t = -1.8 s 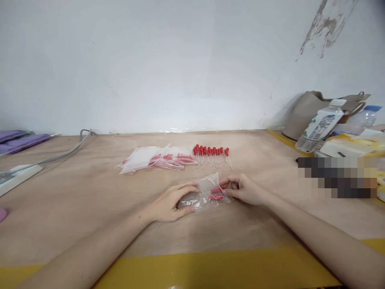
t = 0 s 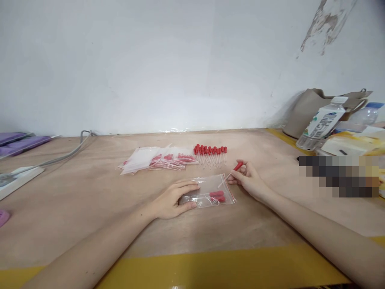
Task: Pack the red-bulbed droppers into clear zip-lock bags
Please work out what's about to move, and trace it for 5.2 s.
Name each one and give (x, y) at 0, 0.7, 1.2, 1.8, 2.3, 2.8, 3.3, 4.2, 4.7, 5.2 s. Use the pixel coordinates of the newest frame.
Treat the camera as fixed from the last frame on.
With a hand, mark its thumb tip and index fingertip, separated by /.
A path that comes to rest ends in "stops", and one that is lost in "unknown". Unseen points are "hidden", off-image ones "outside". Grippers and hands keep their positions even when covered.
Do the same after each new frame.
red-bulbed dropper: (233, 172) (218, 188) (208, 189) stops
red-bulbed dropper: (225, 155) (225, 155) (225, 155) (226, 153) (231, 150) (238, 166) (222, 177) (218, 181) (205, 186) (206, 188)
right hand: (232, 170)/(236, 161) (227, 187)/(226, 185) (223, 186)/(220, 186) (227, 152)/(230, 153) (227, 150)/(229, 153) (234, 163)/(243, 151) (230, 172)/(229, 172) (224, 181)/(220, 182) (222, 183)/(220, 184) (223, 153)/(227, 151)

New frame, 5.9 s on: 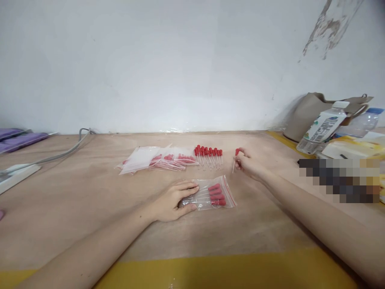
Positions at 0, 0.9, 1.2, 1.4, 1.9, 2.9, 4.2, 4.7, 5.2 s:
clear zip-lock bag: (209, 193) (208, 195) (208, 195) (208, 195) (209, 194) (210, 195) (246, 154) (239, 158) (239, 159)
red-bulbed dropper: (235, 159) (234, 171) (223, 182) (220, 185) (218, 180) (206, 185) hidden hidden hidden
left hand: (196, 207)/(202, 188) (196, 208)/(202, 188) (196, 207)/(203, 184) (196, 207)/(203, 185) (197, 206)/(203, 186) (196, 206)/(204, 186) (147, 170)/(146, 153) (142, 162)/(139, 170) unknown
right hand: (233, 156)/(234, 148) (237, 170)/(239, 164) (231, 183)/(227, 180) (227, 188)/(221, 184) (221, 180)/(223, 178) (218, 181)/(214, 183) (253, 151)/(259, 154) (243, 158)/(249, 163) (243, 161)/(251, 167)

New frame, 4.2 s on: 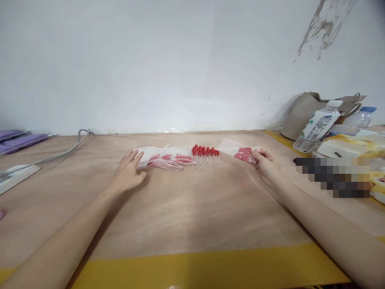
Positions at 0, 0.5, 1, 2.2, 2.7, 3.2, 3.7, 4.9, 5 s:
clear zip-lock bag: (239, 153) (234, 157) stops
clear zip-lock bag: hidden (140, 156) hidden (205, 194) stops
red-bulbed dropper: hidden hidden (219, 156) hidden (235, 165) (227, 175) (239, 169) (219, 194) (216, 196)
left hand: (145, 170)/(144, 153) (141, 162)/(138, 171) unknown
right hand: (250, 150)/(256, 153) (241, 157)/(247, 162) (241, 160)/(248, 166) unknown

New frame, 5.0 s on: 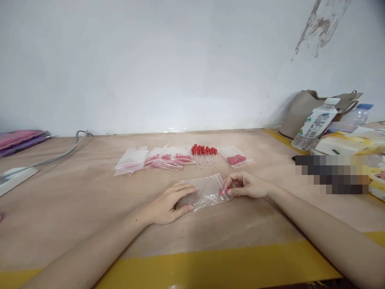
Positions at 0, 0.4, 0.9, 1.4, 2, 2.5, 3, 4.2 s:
red-bulbed dropper: (216, 195) (211, 195) (206, 196) stops
red-bulbed dropper: hidden hidden hidden (216, 156) (221, 150) (229, 168) (220, 185) (205, 192)
left hand: (193, 208)/(200, 190) (192, 208)/(201, 191) (192, 207)/(201, 190) (190, 197)/(198, 190) (191, 201)/(199, 191) stops
right hand: (229, 194)/(227, 191) (224, 183)/(226, 195) (222, 186)/(229, 190) (223, 160)/(224, 159) (215, 153)/(219, 145) (228, 165)/(236, 160) (230, 186)/(227, 182) (215, 154)/(218, 148)

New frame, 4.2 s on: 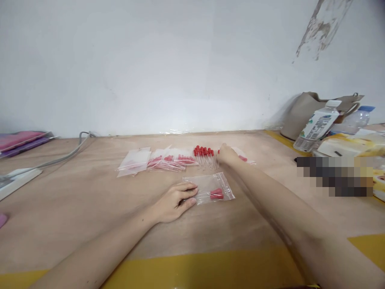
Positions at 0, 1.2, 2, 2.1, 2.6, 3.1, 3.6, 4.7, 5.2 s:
red-bulbed dropper: (219, 155) (225, 183) (208, 190) stops
red-bulbed dropper: hidden hidden hidden (213, 157) (214, 156) (238, 167) (224, 178) (206, 187) (206, 189)
right hand: (216, 156)/(220, 149) (231, 184)/(230, 182) (225, 173)/(224, 174) (225, 165)/(224, 164) (213, 160)/(216, 152) (234, 165)/(242, 155) (230, 177)/(232, 175) (223, 179)/(224, 183) (214, 161)/(216, 151)

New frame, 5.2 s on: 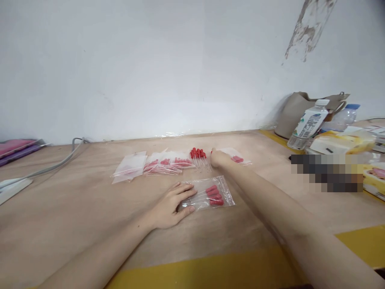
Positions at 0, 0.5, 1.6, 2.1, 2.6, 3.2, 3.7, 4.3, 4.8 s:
clear zip-lock bag: (207, 193) (206, 193) (206, 191) (206, 191) (205, 191) (206, 191) (206, 194) (219, 176) hidden
red-bulbed dropper: (212, 157) (240, 164) (213, 182) (204, 186) hidden hidden hidden hidden hidden
left hand: (193, 208)/(198, 191) (193, 208)/(198, 190) (193, 207)/(198, 188) (193, 206)/(197, 187) (193, 207)/(198, 188) (193, 207)/(198, 188) (193, 207)/(197, 184) (186, 193)/(186, 174) (133, 166)/(128, 159)
right hand: (211, 162)/(212, 152) (236, 163)/(245, 151) (220, 183)/(219, 181) (217, 176)/(217, 179) (217, 183)/(211, 183) (217, 174)/(217, 177) (214, 182)/(216, 185) (227, 163)/(228, 167) unknown

